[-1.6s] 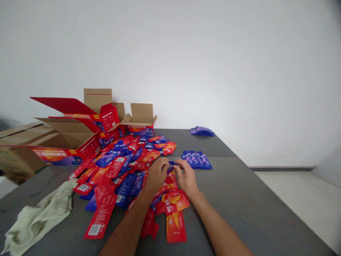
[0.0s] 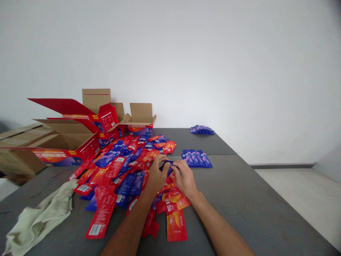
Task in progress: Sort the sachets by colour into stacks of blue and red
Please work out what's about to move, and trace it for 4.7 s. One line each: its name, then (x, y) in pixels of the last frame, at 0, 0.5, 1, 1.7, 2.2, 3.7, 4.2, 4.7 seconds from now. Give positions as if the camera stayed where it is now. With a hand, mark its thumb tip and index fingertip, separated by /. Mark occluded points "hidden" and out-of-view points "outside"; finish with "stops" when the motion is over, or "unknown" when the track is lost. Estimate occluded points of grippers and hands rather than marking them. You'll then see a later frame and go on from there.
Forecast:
blue sachet: (169, 164) (170, 166) (169, 171) (171, 174) (172, 176) (169, 159) (174, 157) (181, 157)
left hand: (166, 163)/(166, 158) (170, 165)/(171, 165) (165, 159)/(165, 167) (163, 159)/(165, 166) (166, 161)/(168, 168) (167, 161)/(167, 162) (175, 162)/(169, 156) (183, 161)/(184, 160)
right hand: (174, 167)/(172, 166) (174, 166)/(173, 169) (174, 164)/(176, 170) (177, 163)/(174, 171) (177, 163)/(175, 171) (174, 163)/(174, 165) (182, 164)/(181, 159) (189, 169)/(188, 160)

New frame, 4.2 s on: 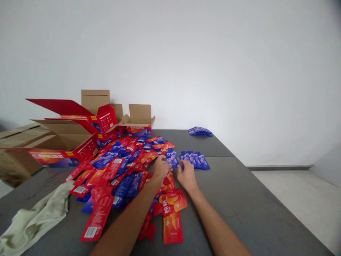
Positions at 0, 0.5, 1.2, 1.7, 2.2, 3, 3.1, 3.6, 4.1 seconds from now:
blue sachet: (172, 159) (179, 159) stops
blue sachet: (135, 184) (135, 184) (135, 184) (130, 188) (146, 179) (170, 164) (170, 164) (168, 159) (173, 160)
left hand: (173, 164)/(167, 158) (181, 162)/(182, 161) (174, 166)/(174, 165) (146, 175)/(145, 171) unknown
right hand: (180, 165)/(179, 161) (187, 171)/(185, 161) (185, 167)/(182, 162) (175, 172)/(170, 171) (175, 173)/(170, 174) (176, 164)/(177, 170) (176, 164)/(177, 169) (172, 172)/(168, 162) (181, 170)/(179, 162)

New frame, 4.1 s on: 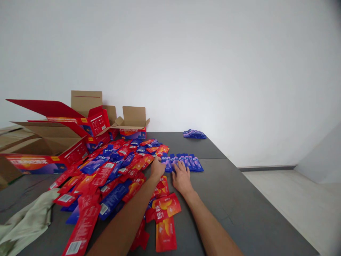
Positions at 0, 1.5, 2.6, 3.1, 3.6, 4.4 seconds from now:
blue sachet: (112, 200) (108, 204) (150, 175) (160, 170) (162, 167) (178, 159)
left hand: (166, 164)/(162, 160) (139, 184)/(135, 177) (145, 170)/(150, 161) (160, 163)/(158, 166) (165, 169)/(163, 171) (172, 168)/(175, 165)
right hand: (175, 173)/(173, 165) (164, 180)/(162, 181) (163, 176)/(160, 179) (167, 165)/(168, 173) (169, 167)/(167, 168) (177, 168)/(183, 159)

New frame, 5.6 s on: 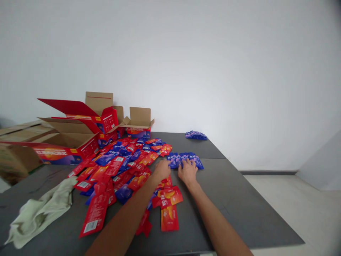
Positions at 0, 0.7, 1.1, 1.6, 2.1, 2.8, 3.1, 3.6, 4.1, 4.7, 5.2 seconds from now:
blue sachet: hidden hidden hidden (133, 157) (157, 156) (174, 158) (181, 157) (190, 155) (188, 157) (185, 158) (185, 158)
left hand: (169, 166)/(171, 163) (136, 163)/(136, 158) (138, 159)/(139, 159) (140, 161)/(142, 157) (156, 161)/(159, 155) (172, 160)/(172, 165) (180, 159)/(179, 162) (183, 162)/(185, 160) (180, 166)/(181, 161) (155, 166)/(152, 157) (138, 164)/(138, 160)
right hand: (181, 166)/(182, 161) (162, 173)/(161, 172) (162, 172)/(160, 173) (164, 169)/(162, 172) (164, 160)/(159, 166) (178, 160)/(176, 163) (179, 166)/(184, 157) (187, 163)/(193, 158) (186, 163)/(191, 160) (168, 164)/(169, 163) (162, 167)/(161, 168)

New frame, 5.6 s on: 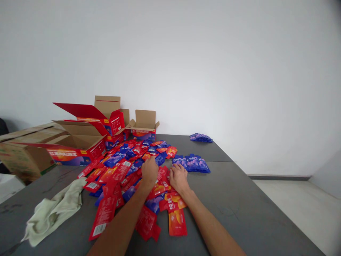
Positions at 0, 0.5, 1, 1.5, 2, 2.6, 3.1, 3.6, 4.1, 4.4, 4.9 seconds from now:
blue sachet: (159, 159) (169, 166) (172, 164) (166, 161) (179, 162) (189, 159) (188, 159) hidden hidden hidden hidden
left hand: (153, 161)/(156, 158) (166, 164)/(166, 167) (170, 166)/(168, 166) (167, 164)/(167, 167) (172, 167)/(171, 163) (171, 170)/(171, 165) (167, 171)/(169, 166) (140, 168)/(138, 163) (142, 168)/(142, 168) (143, 168)/(142, 170) (154, 154)/(156, 156)
right hand: (172, 170)/(170, 171) (176, 164)/(174, 171) (178, 164)/(176, 169) (166, 174)/(168, 163) (179, 167)/(181, 161) (187, 165)/(190, 161) (183, 167)/(185, 163) (170, 171)/(169, 170) (170, 172)/(168, 172) (171, 173)/(169, 173) (170, 170)/(167, 167)

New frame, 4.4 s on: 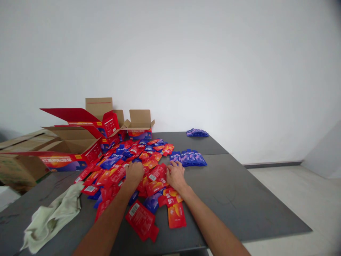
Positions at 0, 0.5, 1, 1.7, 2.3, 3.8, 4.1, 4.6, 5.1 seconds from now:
blue sachet: hidden (148, 148) (165, 160) (163, 160) (174, 152) (179, 157) stops
blue sachet: hidden hidden hidden hidden hidden hidden hidden (137, 152) (161, 157)
left hand: (140, 167)/(140, 169) (149, 153)/(151, 154) (158, 155)/(155, 153) (162, 163)/(162, 166) (164, 167)/(163, 166) (143, 166)/(141, 165) (139, 163)/(139, 164) (135, 155)/(135, 155) (154, 156)/(156, 155)
right hand: (168, 169)/(166, 169) (166, 166)/(164, 164) (168, 162)/(165, 165) (163, 171)/(166, 160) (174, 160)/(178, 153) (162, 169)/(161, 169) (160, 171)/(160, 168) (158, 172)/(157, 168) (166, 159)/(165, 165)

